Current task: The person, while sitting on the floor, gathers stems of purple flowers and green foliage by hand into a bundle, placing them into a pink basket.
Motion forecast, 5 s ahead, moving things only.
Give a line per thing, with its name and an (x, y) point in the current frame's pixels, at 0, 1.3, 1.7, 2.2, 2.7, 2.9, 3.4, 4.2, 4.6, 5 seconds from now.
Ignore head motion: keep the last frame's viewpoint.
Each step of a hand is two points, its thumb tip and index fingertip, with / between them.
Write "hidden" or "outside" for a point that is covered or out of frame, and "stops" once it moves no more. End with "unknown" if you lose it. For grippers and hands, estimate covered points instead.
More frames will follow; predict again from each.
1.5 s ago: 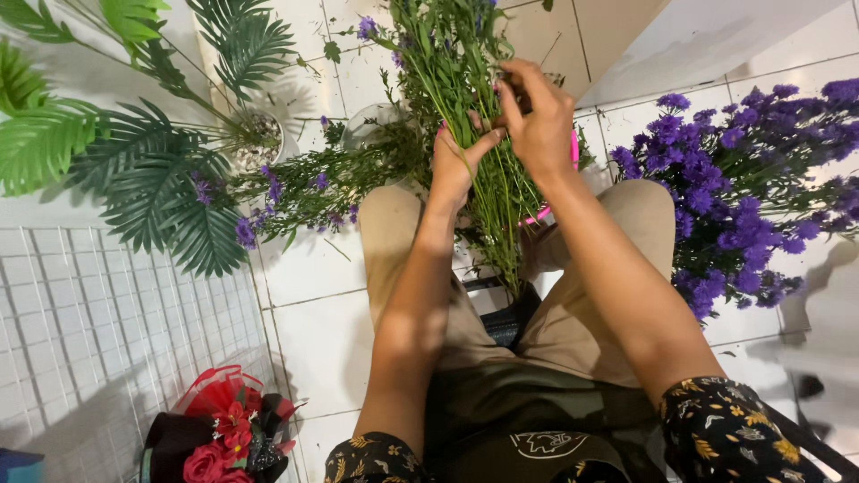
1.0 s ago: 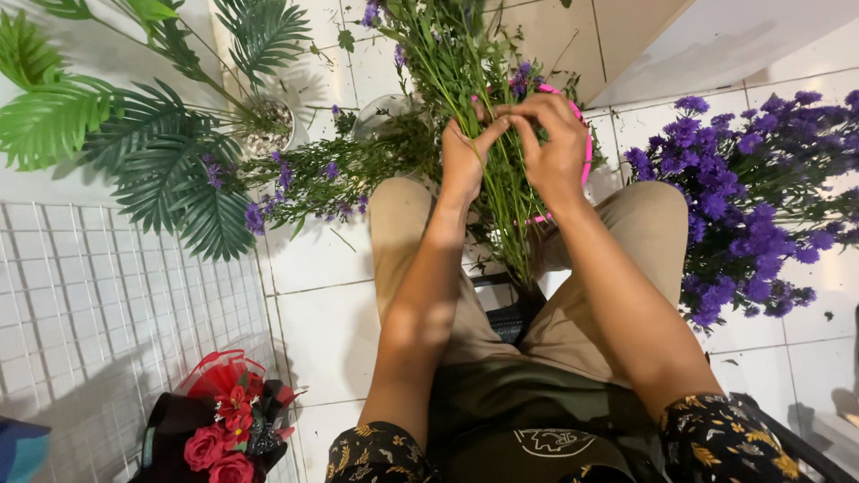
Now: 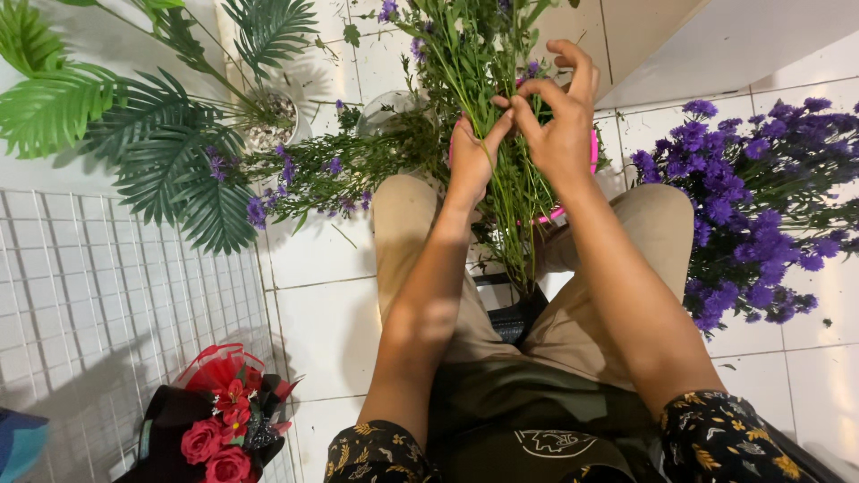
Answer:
bunch of purple flower stems: (486, 101) (471, 102) (457, 111) (456, 118) (445, 121) (443, 123) (460, 108) (457, 79) (461, 65) (453, 57)
left hand: (511, 110)/(494, 113) (494, 117)/(477, 100) (471, 107)/(460, 91) (463, 107)/(448, 95) (449, 109)/(443, 94) (443, 105)/(438, 96) (463, 52)/(477, 41) (451, 7)/(465, 10) (488, 39)/(492, 38) (476, 21)/(421, 51)
right hand: (508, 95)/(517, 97) (499, 166)/(514, 151) (522, 152)/(518, 152) (543, 144)/(533, 146) (559, 146)/(542, 138) (559, 146)/(542, 140) (544, 137)/(534, 140) (518, 119)/(517, 106) (478, 8)/outside outside

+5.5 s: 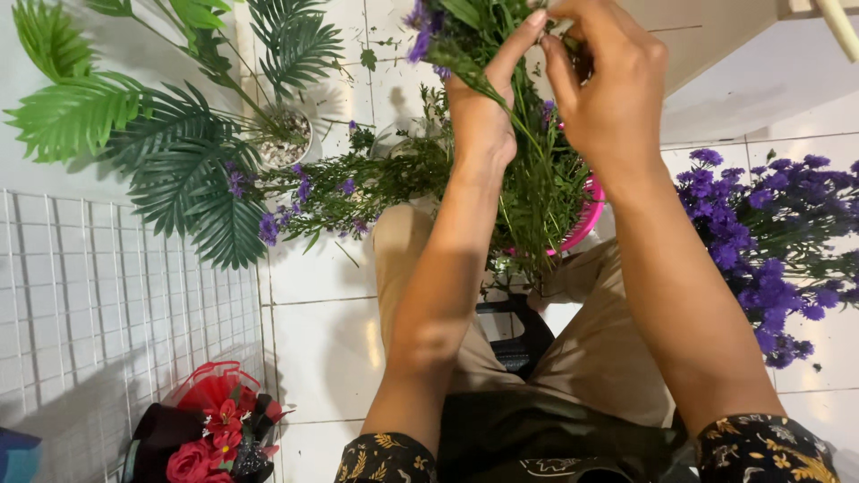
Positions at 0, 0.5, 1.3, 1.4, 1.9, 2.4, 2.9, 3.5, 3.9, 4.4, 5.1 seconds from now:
bunch of purple flower stems: (510, 87) (506, 89) (474, 102) (476, 106) (482, 131) (493, 137) (491, 138) (505, 140) (499, 140) (502, 139) (482, 146)
left hand: (542, 24)/(521, 4) (525, 20)/(485, 87) (473, 43)/(476, 57) (484, 56)/(481, 58) (482, 114)/(478, 94) (493, 151)/(489, 123) (492, 131)/(501, 103) (514, 128)/(503, 114) (513, 136)/(507, 120) (516, 130)/(515, 120) (473, 112)/(479, 113)
right hand: (551, 34)/(547, 22) (546, 47)/(543, 54) (583, 162)/(583, 158) (498, 202)/(520, 154) (560, 161)/(554, 156) (507, 149)/(518, 127) (516, 150)/(523, 146) (524, 124)/(526, 114) (519, 126)/(520, 119) (513, 139)/(513, 138) (509, 193)/(509, 191)

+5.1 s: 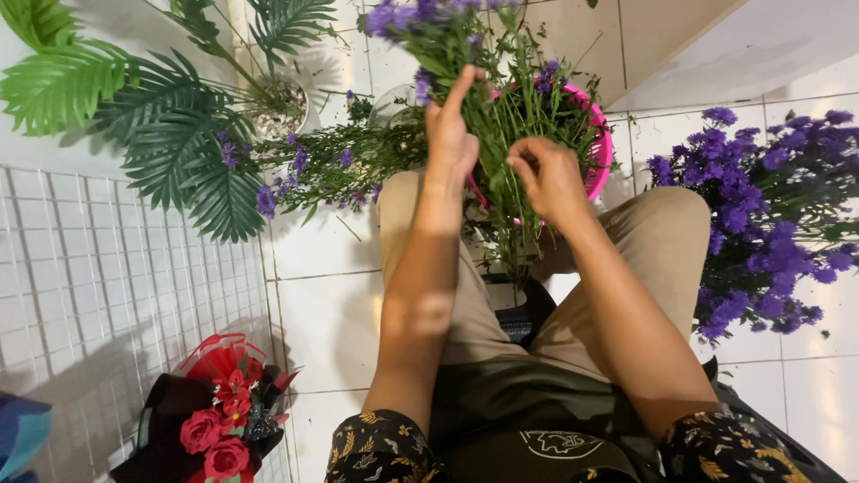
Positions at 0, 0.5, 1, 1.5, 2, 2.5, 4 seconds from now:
left hand: (471, 73)/(477, 74) (472, 68)/(474, 65) (506, 87)/(435, 73) (498, 94)/(448, 96) (491, 97)/(439, 93) (500, 104)/(459, 77) (472, 83)/(457, 65)
right hand: (509, 161)/(510, 158) (503, 158)/(514, 139) (546, 144)/(554, 141) (543, 164)/(543, 152) (506, 189)/(511, 184) (529, 168)/(535, 164) (521, 189)/(524, 184)

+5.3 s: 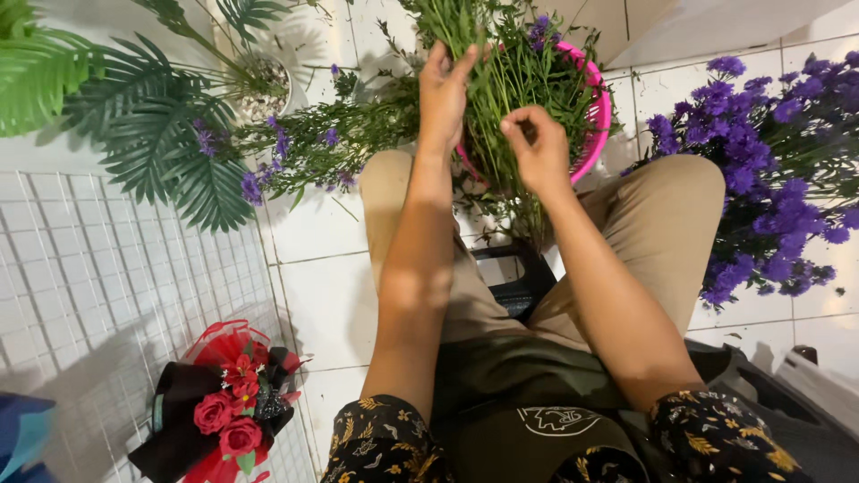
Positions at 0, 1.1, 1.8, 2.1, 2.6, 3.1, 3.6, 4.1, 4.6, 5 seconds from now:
bunch of purple flower stems: (472, 67) (468, 66) (437, 79) (420, 75) (456, 73) (465, 80) (470, 73) (469, 73) (428, 86) (392, 84)
single leafy green stem: hidden (518, 99) (599, 89) (641, 128) hidden hidden hidden hidden hidden hidden
single leafy green stem: hidden hidden hidden hidden hidden hidden (515, 102) (523, 98) (621, 103) (711, 113)
left hand: (474, 48)/(458, 28) (486, 45)/(496, 55) (403, 32)/(429, 16) (380, 29)/(401, 9) (421, 22)/(453, 16) (424, 27)/(464, 21) (494, 54)/(472, 75) (480, 45)/(488, 58) (391, 29)/(428, 33) (343, 43)/(372, 45)
right hand: (503, 123)/(506, 124) (535, 142)/(532, 143) (551, 157)/(541, 157) (619, 130)/(610, 129) (476, 172)/(488, 152) (499, 160)/(498, 157) (521, 145)/(518, 148) (526, 143)/(524, 149) (593, 135)/(586, 140) (718, 115)/(701, 119)

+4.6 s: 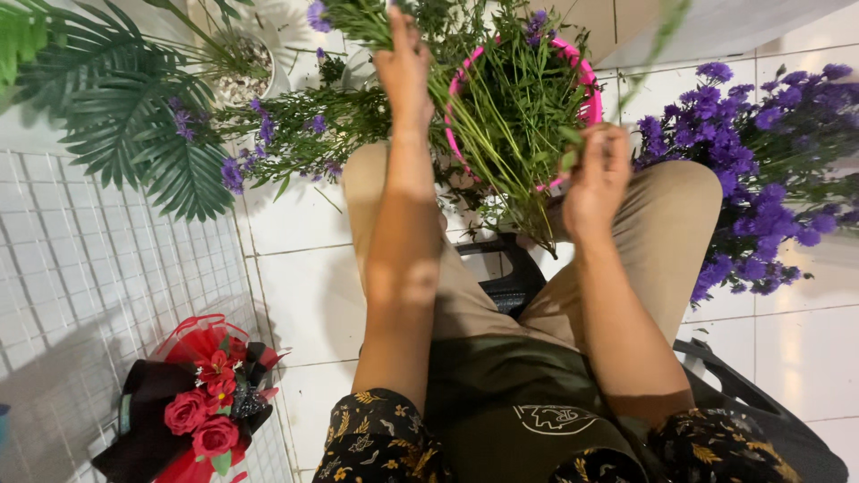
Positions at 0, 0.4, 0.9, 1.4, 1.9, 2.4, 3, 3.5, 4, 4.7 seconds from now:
bunch of purple flower stems: (427, 74) (388, 70) (380, 70) (416, 74) (398, 91) (451, 55) (479, 41) (501, 63) (500, 66) (512, 69)
single leafy green stem: (624, 101) (707, 115) (673, 122) hidden hidden hidden hidden hidden hidden hidden
left hand: (392, 10)/(429, 18) (340, 23)/(369, 27) (333, 23)/(362, 26) (386, 23)/(416, 28) (368, 45)/(352, 52) (399, 105)/(439, 122) (523, 69)/(508, 26) (480, 60)/(518, 58) (464, 49)/(482, 26) (498, 63)/(490, 38)
right hand: (594, 132)/(587, 137) (714, 118)/(698, 120) (689, 104)/(685, 110) (494, 151)/(506, 149) (469, 228)/(475, 197) (493, 198)/(510, 169) (511, 169)/(521, 162) (556, 158)/(561, 148) (518, 147)/(521, 137) (517, 106)/(527, 107)

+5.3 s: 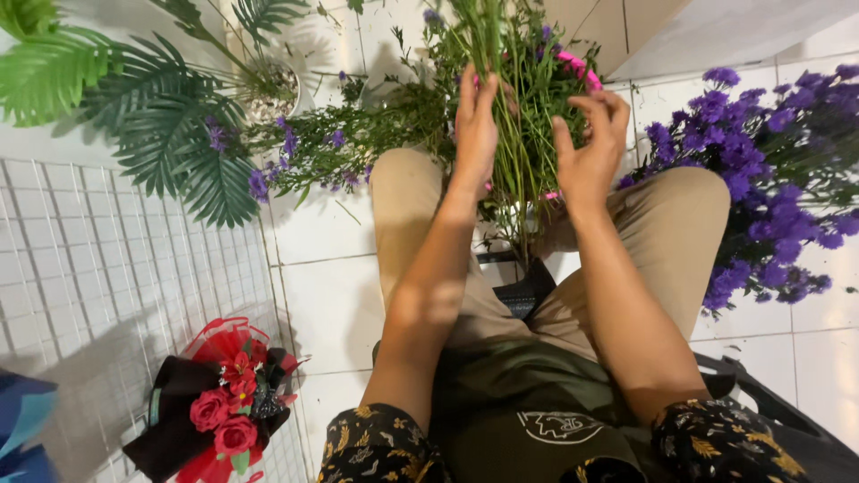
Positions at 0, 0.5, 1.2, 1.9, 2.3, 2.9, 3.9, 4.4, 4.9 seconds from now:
bunch of purple flower stems: (494, 74) (514, 73) (479, 61) (425, 55) (439, 49) (416, 59) (410, 63) (367, 70) (384, 60)
left hand: (490, 79)/(471, 61) (515, 91)/(503, 63) (492, 82)/(454, 55) (429, 70)/(401, 56) (446, 69)/(416, 49) (421, 70)/(392, 51) (419, 72)/(387, 55) (379, 80)/(346, 72) (397, 73)/(365, 61)
right hand: (557, 118)/(568, 103) (520, 78)/(529, 79) (510, 151)/(521, 141) (564, 146)/(566, 135) (504, 172)/(503, 153) (500, 161)/(506, 157) (504, 191)/(504, 143) (558, 177)/(553, 167) (534, 188)/(522, 167)

